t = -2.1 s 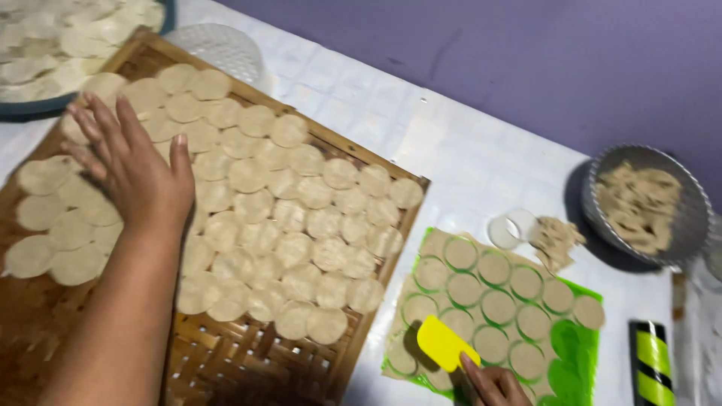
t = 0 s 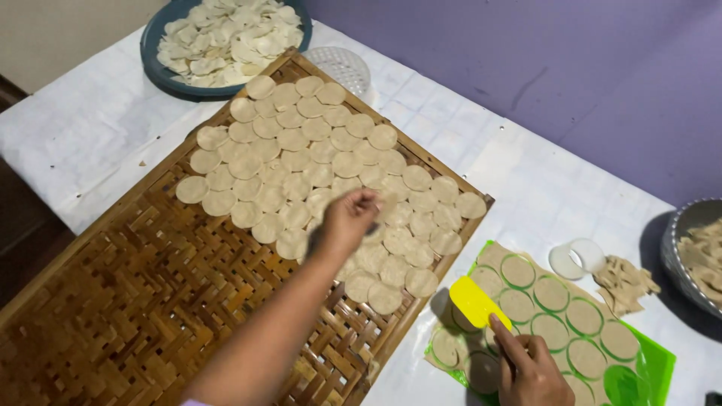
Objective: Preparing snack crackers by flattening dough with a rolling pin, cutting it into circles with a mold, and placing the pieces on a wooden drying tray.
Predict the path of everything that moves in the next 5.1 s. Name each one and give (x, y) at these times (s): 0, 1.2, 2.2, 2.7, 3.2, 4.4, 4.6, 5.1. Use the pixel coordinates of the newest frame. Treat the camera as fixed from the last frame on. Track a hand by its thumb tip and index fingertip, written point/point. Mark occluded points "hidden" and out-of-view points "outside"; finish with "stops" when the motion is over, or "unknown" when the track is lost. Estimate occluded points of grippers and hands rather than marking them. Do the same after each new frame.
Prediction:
yellow spatula: (478, 304) (468, 343) (631, 382) outside outside (613, 303) (632, 338) (638, 400)
round dough piece: (381, 205) (299, 58) (318, 130) stops
left hand: (376, 209)/(376, 203) (309, 101)/(295, 75) (384, 372)/(357, 329) (382, 370)/(363, 331) (378, 367)/(362, 328) (375, 374)/(358, 336) stops
right hand: (501, 352)/(494, 324) (487, 390)/(490, 366) outside/(639, 402) outside outside (627, 321)/(620, 339) (649, 359)/(640, 372) outside

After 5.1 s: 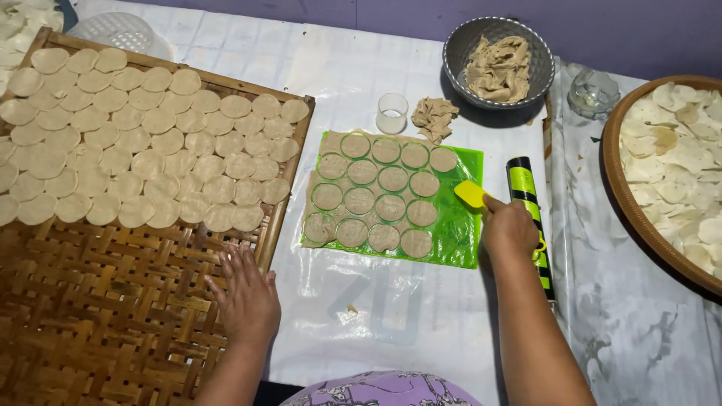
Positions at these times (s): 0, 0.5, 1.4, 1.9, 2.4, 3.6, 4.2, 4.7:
yellow spatula: (473, 195) (464, 180) (390, 223) (330, 267) (346, 264) (415, 204) (342, 260) (360, 259)
round dough piece: (443, 159) (443, 159) (365, 215) (284, 269) (240, 243) (233, 245) stops
round dough piece: (424, 184) (424, 184) (424, 184) (424, 184) (424, 184) (397, 190) (259, 250) (212, 235)
left hand: (268, 275)/(243, 250) (269, 275)/(242, 250) (277, 270)/(270, 247) (277, 263)/(279, 259) (226, 239)/(228, 235) (313, 244)/(328, 239) (256, 252)/(255, 245) (201, 239)/(200, 234)
right hand: (487, 210)/(486, 202) (481, 193)/(475, 187) (407, 237)/(398, 219) (358, 279)/(342, 267) (377, 278)/(361, 264) (434, 222)/(425, 205) (371, 274)/(356, 261) (390, 274)/(375, 259)

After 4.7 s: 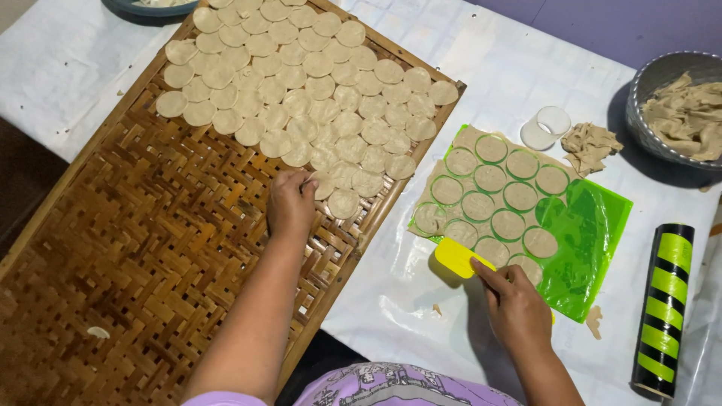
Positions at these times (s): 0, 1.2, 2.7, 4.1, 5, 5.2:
yellow spatula: (459, 259) (569, 263) (476, 263) (582, 210) (602, 207) (594, 187)
round dough piece: (540, 241) (544, 241) (288, 181) stops
left hand: (313, 186)/(312, 181) (410, 243)/(409, 221) (277, 185)/(269, 167) (429, 272)/(428, 242) stops
right hand: (487, 287)/(476, 266) (588, 292)/(580, 273) (506, 294)/(494, 273) (596, 230)/(596, 222) (623, 228)/(620, 216) (614, 208)/(609, 195)

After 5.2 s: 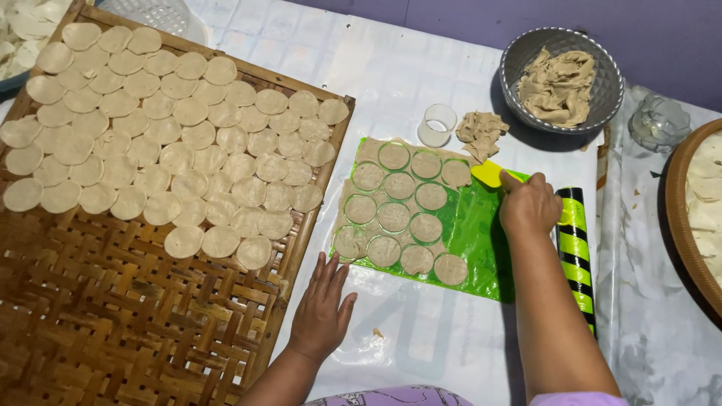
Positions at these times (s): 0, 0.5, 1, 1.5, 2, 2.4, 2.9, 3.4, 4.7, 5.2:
yellow spatula: (490, 175) (450, 154) (424, 145) (504, 156) (475, 208) (483, 201) (454, 215) (477, 196) (364, 288) (450, 267)
round dough piece: (456, 173) (456, 173) (456, 173) (456, 173) (456, 173) (456, 173) (456, 173) (456, 173) (247, 276) (223, 275)
left hand: (355, 295)/(346, 265) (356, 294)/(345, 263) (355, 294)/(344, 265) (355, 295)/(344, 265) (354, 296)/(345, 266) (354, 296)/(345, 266) (354, 296)/(345, 265) (354, 296)/(344, 266) (238, 279)/(240, 268) (221, 273)/(199, 254)
right hand: (509, 191)/(503, 180) (467, 158)/(462, 151) (443, 149)/(436, 143) (520, 164)/(521, 176) (494, 224)/(493, 224) (497, 233)/(496, 214) (478, 246)/(470, 227) (496, 216)/(490, 203) (397, 306)/(380, 289) (480, 295)/(469, 276)

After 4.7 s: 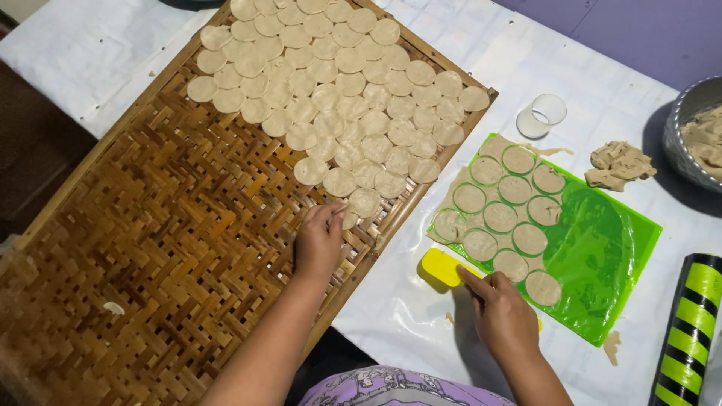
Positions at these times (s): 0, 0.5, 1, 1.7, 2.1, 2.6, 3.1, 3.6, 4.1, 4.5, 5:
yellow spatula: (446, 268) (542, 280) (573, 306) (500, 295) (468, 283) (470, 280) (567, 282) (552, 262) (639, 175) (568, 207) (563, 208)
round dough piece: (346, 218) (332, 208) stops
round dough piece: (543, 288) (543, 288) (543, 288) (470, 276) (388, 236) (315, 196) stops
left hand: (339, 217)/(342, 208) (328, 207)/(316, 184) (422, 253)/(425, 230) (448, 258)/(463, 272) (387, 238)/(389, 234) (304, 197)/(303, 191) (303, 194)/(287, 173) (430, 269)/(436, 251) (427, 270)/(433, 254) stops
right hand: (474, 297)/(461, 275) (567, 318)/(561, 296) (592, 338)/(592, 322) (528, 324)/(518, 300) (495, 309)/(486, 292) (496, 307)/(487, 288) (584, 309)/(584, 296) (564, 283)/(568, 271) (633, 212)/(642, 193) (572, 238)/(572, 235) (572, 234)/(577, 239)

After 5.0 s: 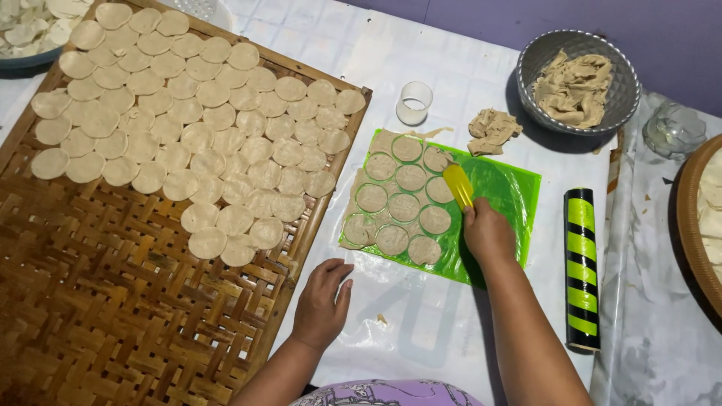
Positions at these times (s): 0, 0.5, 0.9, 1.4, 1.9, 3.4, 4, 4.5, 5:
yellow spatula: (459, 187) (491, 160) (503, 160) (465, 172) (501, 157) (376, 231) (367, 246) (402, 241) (470, 213)
round dough piece: (437, 159) (437, 159) (437, 159) (437, 159) (437, 159) (348, 228) (205, 214) (177, 205) (167, 209)
left hand: (350, 285)/(350, 268) (349, 284)/(351, 267) (347, 283)/(349, 266) (347, 283)/(349, 266) (346, 285)/(349, 268) (326, 231)/(346, 235) (197, 222)/(199, 212) (161, 211)/(159, 207) (223, 221)/(194, 201)
right hand: (472, 209)/(478, 211) (500, 183)/(505, 185) (514, 189)/(510, 169) (488, 193)/(484, 181) (512, 169)/(508, 185) (405, 250)/(388, 229) (392, 262)/(381, 250) (426, 260)/(418, 244) (488, 231)/(481, 218)

